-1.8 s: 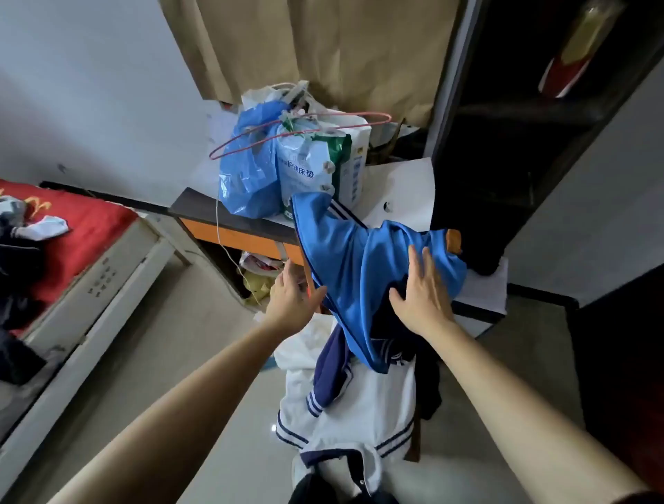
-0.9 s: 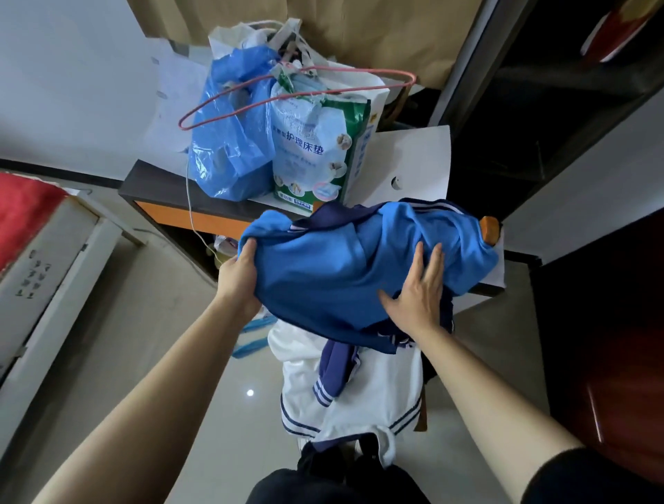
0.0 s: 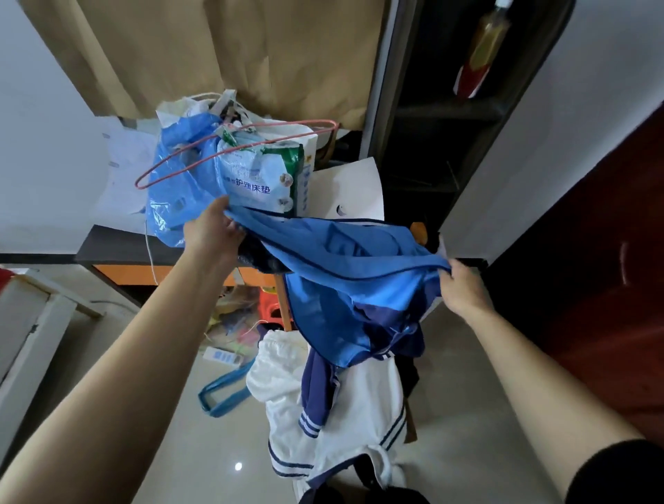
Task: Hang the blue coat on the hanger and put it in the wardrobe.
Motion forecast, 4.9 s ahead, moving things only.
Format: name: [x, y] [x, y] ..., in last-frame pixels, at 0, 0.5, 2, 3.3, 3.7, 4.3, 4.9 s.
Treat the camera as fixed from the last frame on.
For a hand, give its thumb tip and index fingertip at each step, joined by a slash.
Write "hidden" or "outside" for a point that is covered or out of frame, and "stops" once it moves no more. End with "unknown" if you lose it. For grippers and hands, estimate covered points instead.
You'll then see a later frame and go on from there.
blue jacket with navy striped sleeves: [348, 275] [400, 291] hidden hidden hidden hidden hidden
left hand: [230, 196]/[223, 210] [428, 231]/[419, 212] unknown
right hand: [442, 268]/[437, 273] [481, 208]/[475, 215] unknown

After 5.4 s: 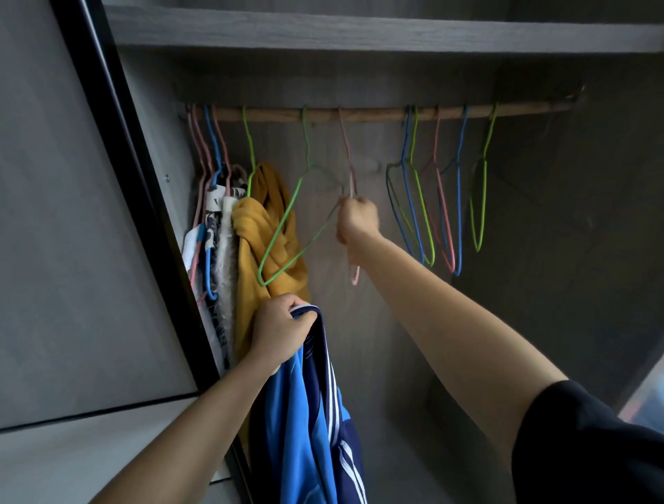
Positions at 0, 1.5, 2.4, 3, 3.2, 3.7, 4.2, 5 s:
blue jacket with navy striped sleeves: [308, 421] outside [515, 454] [467, 465] [462, 449] [446, 467] [511, 493] [557, 499]
pale pink hanger: [353, 197] outside [641, 479] [583, 361] [590, 350] [502, 328] [494, 347] [583, 313]
left hand: [309, 314]/[310, 317] [465, 355]/[449, 366] [544, 363]/[530, 312] [508, 310]/[498, 302] [525, 302]/[511, 295] [453, 296]/[443, 288] [447, 319]/[433, 310] [512, 313]/[505, 303]
right hand: [344, 200]/[336, 203] [530, 472]/outside [588, 379]/[586, 409] [626, 452]/[642, 467] [507, 484]/[530, 469] [534, 498]/outside outside outside

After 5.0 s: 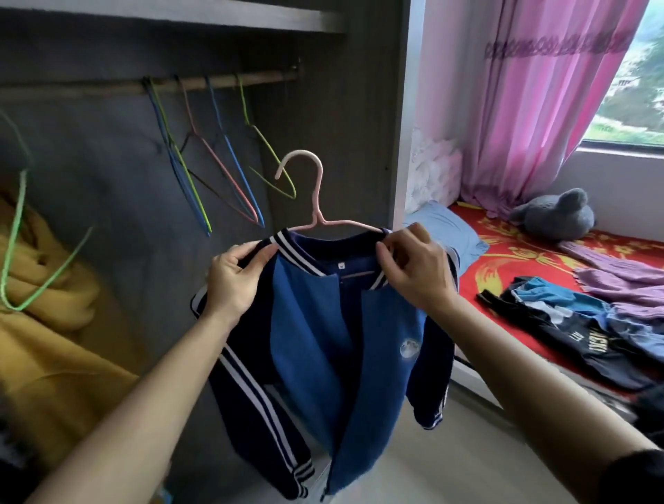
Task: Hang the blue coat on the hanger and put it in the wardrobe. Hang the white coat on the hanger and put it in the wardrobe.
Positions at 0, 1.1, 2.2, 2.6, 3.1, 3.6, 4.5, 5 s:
blue jacket with navy striped sleeves: [332, 353] [340, 333] [197, 338] [198, 316] [195, 282] [181, 293] [139, 310] [139, 310]
pale pink hanger: [320, 229] [338, 183] [191, 175] [161, 175] [110, 131] [93, 143] hidden hidden
left hand: [272, 244]/[272, 240] [283, 215]/[284, 217] [132, 193]/[133, 195] [112, 189]/[107, 179] [27, 187]/[49, 192] [6, 190]/[6, 198] [278, 220]/[269, 202] outside
right hand: [381, 244]/[388, 249] [397, 188]/[423, 193] [236, 187]/[248, 191] [187, 191]/[201, 218] [139, 155]/[162, 175] [105, 174]/[115, 186] [364, 249]/[377, 224] outside

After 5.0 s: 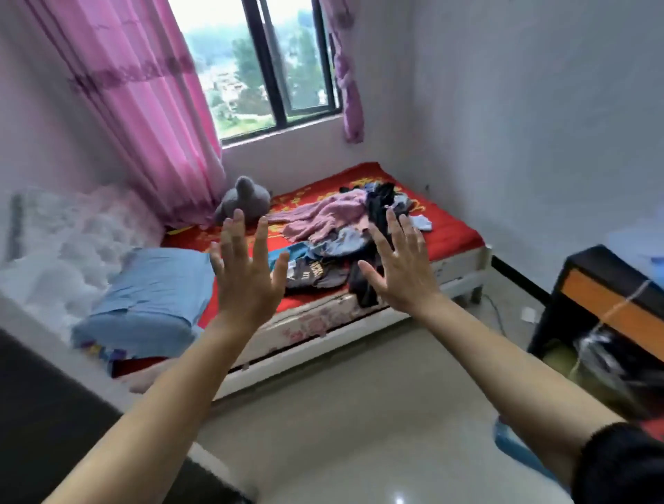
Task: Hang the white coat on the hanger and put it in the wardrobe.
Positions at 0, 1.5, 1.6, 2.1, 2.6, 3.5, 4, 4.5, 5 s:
left hand: [285, 256]/[266, 225] outside outside outside outside [337, 470]/[348, 448] outside outside unknown
right hand: [362, 265]/[374, 227] outside outside outside outside [523, 359]/[496, 358] [159, 445]/[155, 451] outside unknown

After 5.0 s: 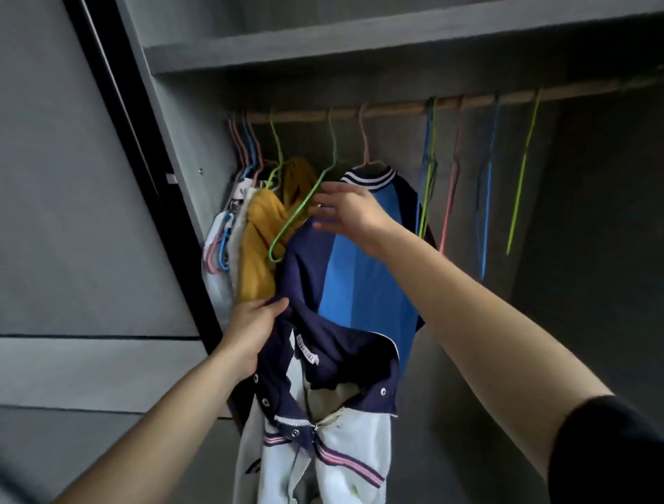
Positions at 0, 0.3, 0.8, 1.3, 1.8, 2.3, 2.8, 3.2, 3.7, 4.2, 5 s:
white jacket with navy collar: [322, 416] [285, 416] [265, 419] [304, 500] outside outside outside outside outside outside outside
green hanger: [311, 203] [319, 195] [330, 212] [433, 318] outside hidden outside outside outside outside outside
left hand: [289, 302]/[294, 304] [263, 307]/[267, 307] [281, 305]/[285, 305] [372, 340]/[388, 346] [593, 479]/[583, 503] outside outside [553, 467]/[590, 471] [565, 487]/[575, 466] outside outside/[618, 434]
right hand: [321, 203]/[318, 191] [283, 194]/[315, 198] [323, 202]/[316, 202] [474, 408]/[463, 421] outside unknown

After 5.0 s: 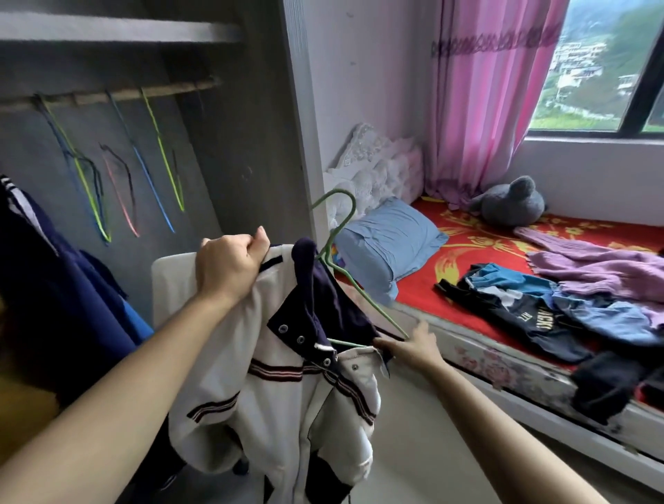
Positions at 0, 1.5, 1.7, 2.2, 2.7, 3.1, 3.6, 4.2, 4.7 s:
white jacket with navy collar: [285, 379] [305, 399] [318, 381] [310, 358] [285, 356] [303, 379] [267, 366] [248, 416] [172, 385]
green hanger: [337, 291] [342, 263] [293, 264] [293, 245] [296, 234] [253, 241] [250, 258] [242, 303] [135, 260]
left hand: [263, 227]/[248, 259] [300, 286]/[275, 303] [244, 257]/[223, 298] [242, 239]/[250, 281] [170, 241]/[179, 270] [181, 282]/[170, 306] [185, 276]/[176, 251] [227, 305]/[224, 312] [125, 259]/[128, 275]
right hand: [374, 343]/[410, 329] [348, 284]/[344, 286] [384, 268]/[372, 259] [317, 249]/[319, 240] [316, 237]/[326, 244] [281, 235]/[289, 241] [276, 269]/[279, 271] [270, 305]/[285, 312] [201, 235]/[206, 260]

